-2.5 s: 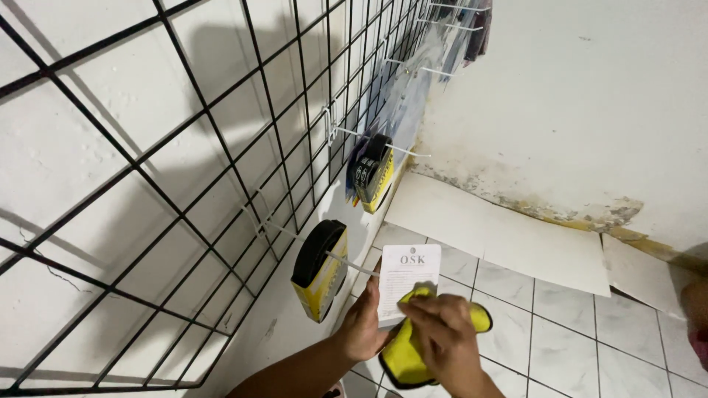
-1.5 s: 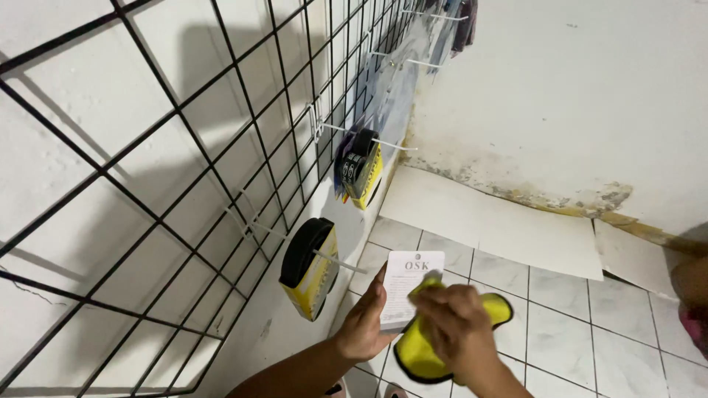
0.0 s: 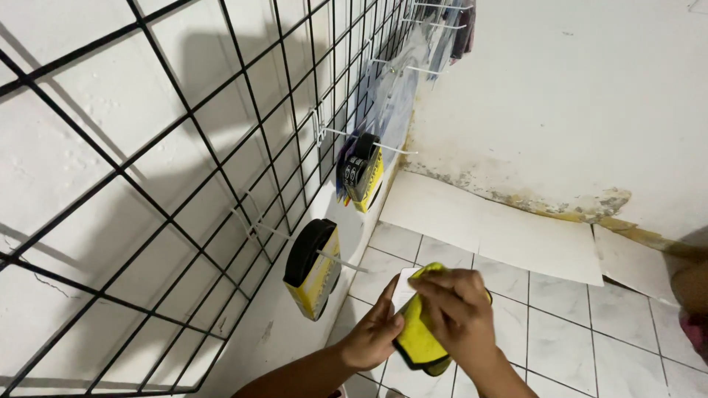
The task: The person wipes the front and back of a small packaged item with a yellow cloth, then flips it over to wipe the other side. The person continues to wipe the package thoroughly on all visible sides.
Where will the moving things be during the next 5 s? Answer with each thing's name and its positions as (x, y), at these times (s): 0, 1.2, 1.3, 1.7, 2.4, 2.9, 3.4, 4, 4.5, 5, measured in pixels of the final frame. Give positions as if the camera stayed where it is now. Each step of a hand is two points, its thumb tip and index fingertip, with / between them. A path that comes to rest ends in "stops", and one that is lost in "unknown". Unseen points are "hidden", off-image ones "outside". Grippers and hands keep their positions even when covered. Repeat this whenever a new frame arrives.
OSK brake pad blister pack: (406, 292) (403, 289) (404, 290) (410, 296) (409, 289) (418, 278) (408, 263) (425, 245) (404, 231) (431, 240)
yellow cloth with black trim: (423, 326) (426, 329) (427, 328) (438, 319) (416, 349) (434, 337) (434, 343) (424, 323) (454, 311) (434, 315)
left hand: (404, 319)/(402, 276) (392, 307)/(396, 262) (388, 303)/(393, 261) (394, 311)/(401, 266) (386, 298)/(382, 266) (416, 312)/(400, 260) (375, 250)/(418, 236) (386, 237)/(424, 210) (365, 220)/(412, 203) (395, 234)/(444, 216)
right hand: (418, 305)/(407, 289) (438, 294)/(429, 278) (431, 297)/(424, 284) (444, 292)/(436, 273) (426, 326)/(437, 299) (446, 320)/(445, 303) (427, 348)/(414, 326) (405, 314)/(402, 297) (489, 296)/(486, 281) (455, 282)/(455, 279)

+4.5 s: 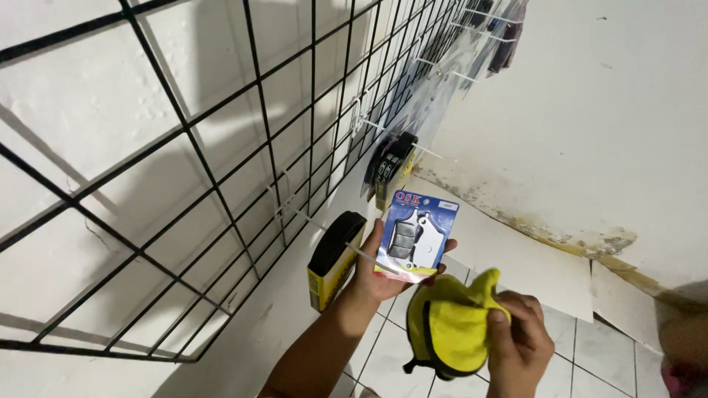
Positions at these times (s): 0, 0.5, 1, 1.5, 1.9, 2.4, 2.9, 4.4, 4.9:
OSK brake pad blister pack: (416, 237) (442, 250) (428, 244) (433, 249) (446, 252) (445, 248) (444, 252) (446, 257) (448, 257)
yellow cloth with black trim: (451, 324) (432, 325) (490, 325) (486, 323) (441, 309) (444, 308) (428, 312) (446, 324) (437, 329)
left hand: (379, 218)/(429, 210) (406, 237)/(458, 228) (391, 233)/(439, 221) (400, 240)/(444, 229) (410, 246)/(459, 235) (411, 240)/(457, 230) (405, 244)/(457, 236) (412, 253)/(459, 239) (410, 250)/(460, 236)
right hand: (489, 315)/(489, 300) (457, 296)/(459, 293) (536, 315)/(544, 302) (521, 321)/(510, 306) (426, 323)/(427, 305) (428, 325)/(441, 289) (413, 332)/(418, 296) (448, 314)/(443, 293) (441, 313)/(436, 290)

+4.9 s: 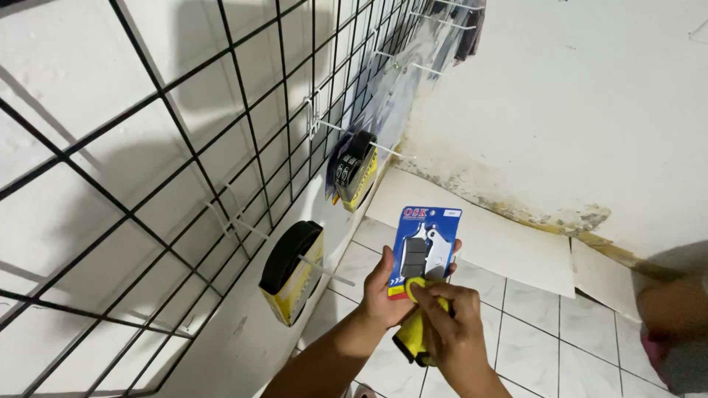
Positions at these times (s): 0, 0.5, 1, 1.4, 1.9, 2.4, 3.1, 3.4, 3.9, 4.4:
OSK brake pad blister pack: (424, 252) (429, 255) (427, 261) (416, 259) (403, 260) (404, 255) (408, 257) (409, 256) (424, 259) (416, 255)
yellow cloth with black trim: (417, 325) (406, 322) (400, 326) (404, 328) (420, 330) (417, 324) (414, 317) (426, 327) (406, 339) (413, 325)
left hand: (385, 247)/(435, 229) (385, 248)/(441, 234) (384, 256)/(437, 242) (381, 260)/(423, 238) (368, 255)/(417, 239) (369, 254)/(414, 235) (375, 256)/(421, 234) (375, 254)/(420, 238) (389, 256)/(438, 248) (387, 252)/(426, 241)
right hand: (421, 309)/(414, 285) (415, 311)/(406, 286) (410, 313)/(402, 291) (415, 314)/(406, 292) (424, 324)/(413, 302) (428, 316)/(417, 297) (412, 308)/(418, 295) (437, 323)/(428, 299) (408, 316)/(396, 288) (420, 308)/(413, 288)

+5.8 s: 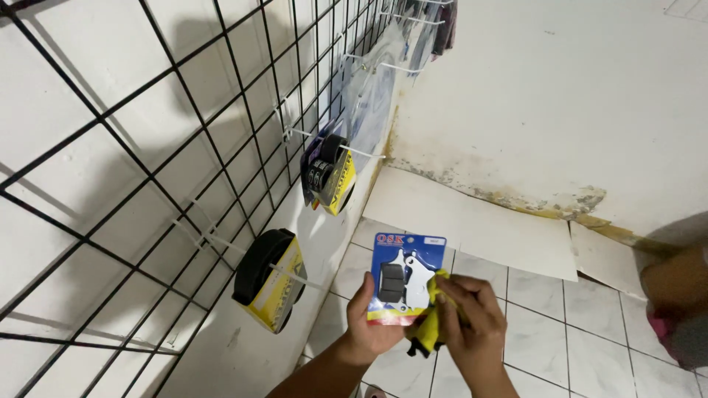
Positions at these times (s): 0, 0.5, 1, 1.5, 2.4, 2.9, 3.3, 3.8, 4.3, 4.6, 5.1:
OSK brake pad blister pack: (405, 279) (400, 277) (401, 285) (406, 264) (396, 272) (399, 266) (406, 277) (409, 280) (414, 286) (416, 282) (412, 271)
yellow cloth with black trim: (430, 318) (422, 319) (441, 299) (420, 304) (415, 307) (422, 328) (432, 318) (435, 318) (449, 329) (438, 322) (431, 330)
left hand: (374, 274)/(414, 267) (369, 276)/(409, 266) (378, 276)/(416, 272) (402, 299)/(401, 272) (388, 292)/(391, 273) (394, 286)/(396, 274) (400, 300)/(403, 283) (393, 296)/(397, 284) (399, 305)/(402, 292) (401, 306)/(404, 294) (419, 307)/(418, 282)
right hand: (446, 299)/(444, 282) (434, 298)/(434, 284) (445, 277)/(443, 264) (437, 280)/(435, 270) (424, 292)/(424, 286) (436, 285)/(438, 273) (437, 288)/(439, 273) (444, 300)/(439, 287) (443, 306)/(438, 290) (445, 300)/(443, 290) (439, 294)/(443, 281)

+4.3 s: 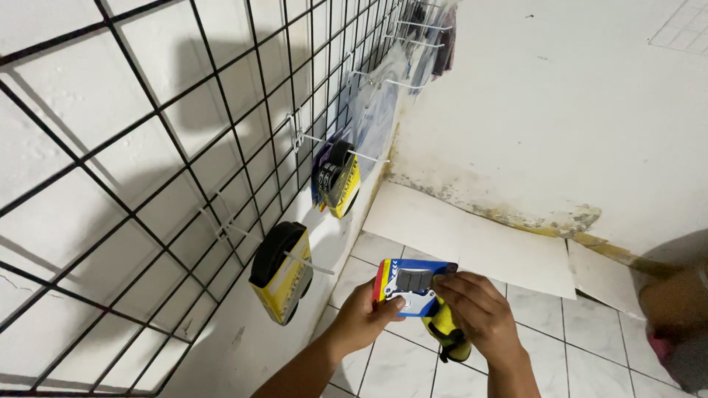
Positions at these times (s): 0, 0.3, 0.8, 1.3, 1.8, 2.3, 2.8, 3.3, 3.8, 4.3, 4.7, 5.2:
OSK brake pad blister pack: (414, 287) (415, 283) (411, 273) (406, 266) (409, 264) (417, 267) (413, 263) (418, 270) (411, 262) (418, 267) (411, 260) (409, 256)
yellow cloth with black trim: (447, 326) (436, 320) (430, 329) (427, 319) (431, 314) (435, 322) (431, 318) (433, 321) (425, 316) (435, 326) (430, 311) (432, 307)
left hand: (399, 305)/(402, 294) (401, 305)/(404, 295) (418, 307)/(417, 284) (412, 294)/(418, 281) (400, 288)/(407, 279) (415, 297)/(421, 289) (410, 291)/(416, 285) (411, 295)/(417, 285) (408, 291)/(410, 272) (418, 295)/(415, 279) (412, 287)/(406, 264) (413, 285)/(409, 259)
right hand: (441, 305)/(436, 289) (443, 299)/(441, 289) (438, 294)/(441, 282) (428, 296)/(434, 287) (435, 292)/(439, 286) (445, 286)/(450, 279) (438, 290)/(442, 281) (439, 296)/(443, 288) (423, 302)/(434, 291) (440, 291)/(443, 283) (432, 288)/(435, 281) (437, 270)/(442, 265)

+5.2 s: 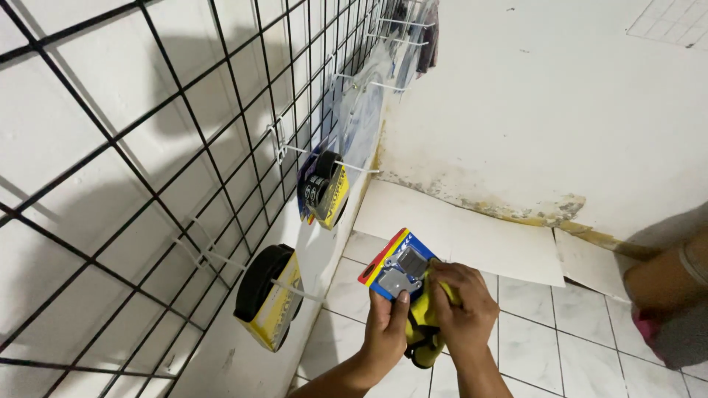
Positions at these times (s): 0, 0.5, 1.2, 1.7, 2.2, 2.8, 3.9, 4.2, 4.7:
OSK brake pad blister pack: (402, 270) (396, 259) (396, 264) (393, 267) (391, 268) (397, 269) (405, 268) (413, 279) (414, 279)
yellow cloth with black trim: (427, 324) (420, 316) (421, 316) (421, 321) (417, 324) (430, 320) (417, 332) (433, 335) (426, 344)
left hand: (406, 299)/(401, 273) (401, 291)/(396, 265) (400, 294)/(395, 266) (399, 298)/(394, 271) (397, 298)/(390, 272) (401, 298)/(397, 271) (387, 283)/(396, 269) (392, 289)/(401, 284) (393, 288)/(402, 285)
right hand: (431, 284)/(436, 279) (423, 287)/(424, 281) (424, 283)/(427, 275) (422, 284)/(427, 279) (417, 296)/(418, 288) (440, 286)/(442, 276) (425, 311)/(426, 302) (439, 311)/(439, 301) (437, 315)/(438, 306)

